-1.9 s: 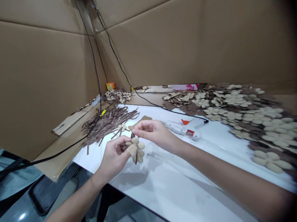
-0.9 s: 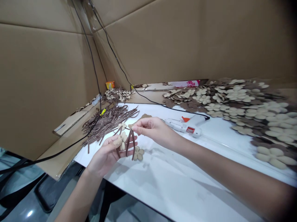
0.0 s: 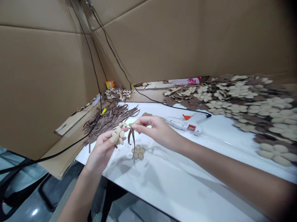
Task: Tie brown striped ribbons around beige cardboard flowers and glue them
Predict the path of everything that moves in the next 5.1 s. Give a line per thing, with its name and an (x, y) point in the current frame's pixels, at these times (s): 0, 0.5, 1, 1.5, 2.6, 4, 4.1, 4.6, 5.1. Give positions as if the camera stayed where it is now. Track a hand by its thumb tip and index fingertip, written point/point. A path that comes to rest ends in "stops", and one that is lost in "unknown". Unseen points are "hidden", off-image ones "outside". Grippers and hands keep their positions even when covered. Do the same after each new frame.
beige cardboard flower with ribbon: (118, 137) (123, 135) (127, 141) (124, 139) (119, 142) (123, 131) stops
brown striped ribbon: (132, 136) (133, 136) (133, 136) (133, 134) (131, 142) (133, 141) (132, 141) (131, 146) (128, 145)
left hand: (120, 135)/(122, 136) (124, 135)/(128, 133) (129, 140)/(131, 143) (126, 139)/(128, 144) (123, 139)/(124, 139) (116, 125)/(115, 119) (121, 129)/(122, 125) (133, 136)/(134, 136) (129, 136)/(129, 138)
right hand: (133, 125)/(134, 133) (133, 127)/(134, 134) (134, 125)/(135, 131) (134, 124)/(136, 130) (131, 131)/(134, 138) (133, 130)/(136, 136) (133, 131)/(135, 137) (133, 131)/(133, 137) (132, 135)/(133, 139)

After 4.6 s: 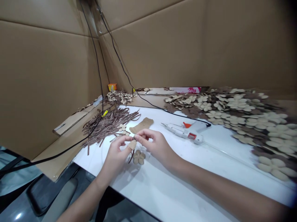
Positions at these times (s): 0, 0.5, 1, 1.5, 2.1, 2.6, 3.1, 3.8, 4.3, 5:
brown striped ribbon: (132, 151) (130, 150) (131, 143) (131, 144) (123, 154) (124, 156) (133, 172) (135, 177) stops
white hot glue gun: (187, 133) (187, 133) (187, 133) (187, 133) (187, 133) (187, 133) (190, 145) (176, 161) (179, 161) (179, 161)
left hand: (135, 141)/(136, 140) (131, 141)/(131, 143) (131, 142)/(130, 145) (130, 142)/(129, 144) (126, 143)/(125, 144) (129, 142)/(127, 148) (130, 169)/(135, 174) (131, 172)/(137, 180) (127, 173)/(135, 181) (130, 173)/(133, 179)
right hand: (135, 136)/(135, 141) (134, 139)/(135, 144) (134, 141)/(134, 146) (132, 142)/(133, 146) (194, 113)/(185, 112) (200, 132)/(184, 128) (181, 147)/(179, 144) (177, 162)/(169, 160) (179, 161)/(173, 159) (178, 161)/(176, 158)

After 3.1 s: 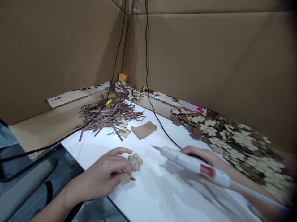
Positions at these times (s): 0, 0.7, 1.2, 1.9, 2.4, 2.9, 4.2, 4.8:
white hot glue gun: (197, 166) (176, 178) (177, 177) (178, 177) (178, 177) (178, 177) (177, 174) (172, 157)
left hand: (128, 173)/(132, 181) (126, 175)/(131, 187) (120, 174)/(129, 186) (124, 176)/(126, 183) (121, 174)/(127, 183) (120, 174)/(126, 183) (119, 174)/(127, 184) (122, 176)/(127, 183)
right hand: (187, 166)/(183, 161) (176, 179)/(168, 174) (177, 177)/(172, 174) (177, 177)/(175, 174) (178, 179)/(176, 176) (177, 181)/(175, 175) (177, 183)/(178, 179) (178, 171)/(184, 181)

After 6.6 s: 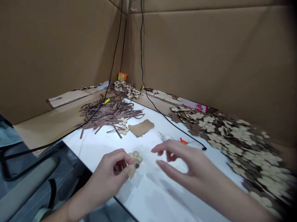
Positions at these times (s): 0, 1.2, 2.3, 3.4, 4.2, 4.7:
brown striped ribbon: (136, 166) (136, 166) (133, 174) (130, 174) (126, 182) (126, 181)
beige cardboard flower: (135, 158) (135, 158) (135, 159) (133, 159) (131, 164) (132, 164)
left hand: (135, 164)/(132, 169) (137, 166)/(133, 171) (136, 161)/(132, 161) (134, 164)/(130, 168) (135, 173)/(128, 173) (135, 170)/(128, 171)
right hand: (161, 158)/(156, 153) (139, 160)/(139, 166) (138, 155)/(139, 162) (143, 158)/(135, 149) (136, 164)/(136, 166) (135, 160)/(136, 167)

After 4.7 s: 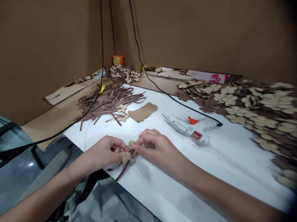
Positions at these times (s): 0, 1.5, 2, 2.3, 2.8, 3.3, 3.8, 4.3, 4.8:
brown striped ribbon: (125, 166) (122, 161) (122, 160) (122, 160) (122, 159) (122, 158) (123, 158) (121, 155) (125, 157)
left hand: (133, 155)/(127, 157) (132, 150)/(125, 153) (131, 151)/(125, 153) (130, 150)/(124, 152) (130, 150)/(125, 152) (129, 150)/(125, 151) (131, 151)/(124, 150) (128, 144)/(120, 147) (131, 148)/(130, 141)
right hand: (133, 146)/(135, 152) (136, 144)/(137, 150) (137, 144)/(138, 147) (142, 143)/(140, 143) (145, 151)/(135, 147) (145, 151)/(136, 149) (148, 150)/(133, 151) (146, 149)/(132, 150) (153, 138)/(147, 130)

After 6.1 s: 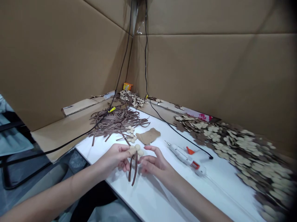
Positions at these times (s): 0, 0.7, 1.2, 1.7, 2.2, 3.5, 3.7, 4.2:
brown striped ribbon: (133, 165) (138, 160) (140, 162) (139, 163) (139, 164) (116, 150) (109, 148) (110, 147)
beige cardboard flower: (136, 152) (137, 149) (139, 151) (139, 152) (139, 151) (113, 140) (105, 137) (108, 136)
left hand: (141, 148)/(139, 157) (139, 151)/(135, 150) (139, 153)/(140, 152) (143, 149)/(143, 152) (143, 148)/(141, 149) (118, 141)/(109, 127) (108, 136)/(102, 125) (115, 134)/(107, 125)
right hand: (144, 159)/(145, 149) (144, 156)/(145, 145) (145, 160)/(144, 146) (146, 162)/(144, 147) (146, 161)/(144, 147) (142, 160)/(137, 162) (138, 152)/(133, 145) (130, 136)/(133, 135)

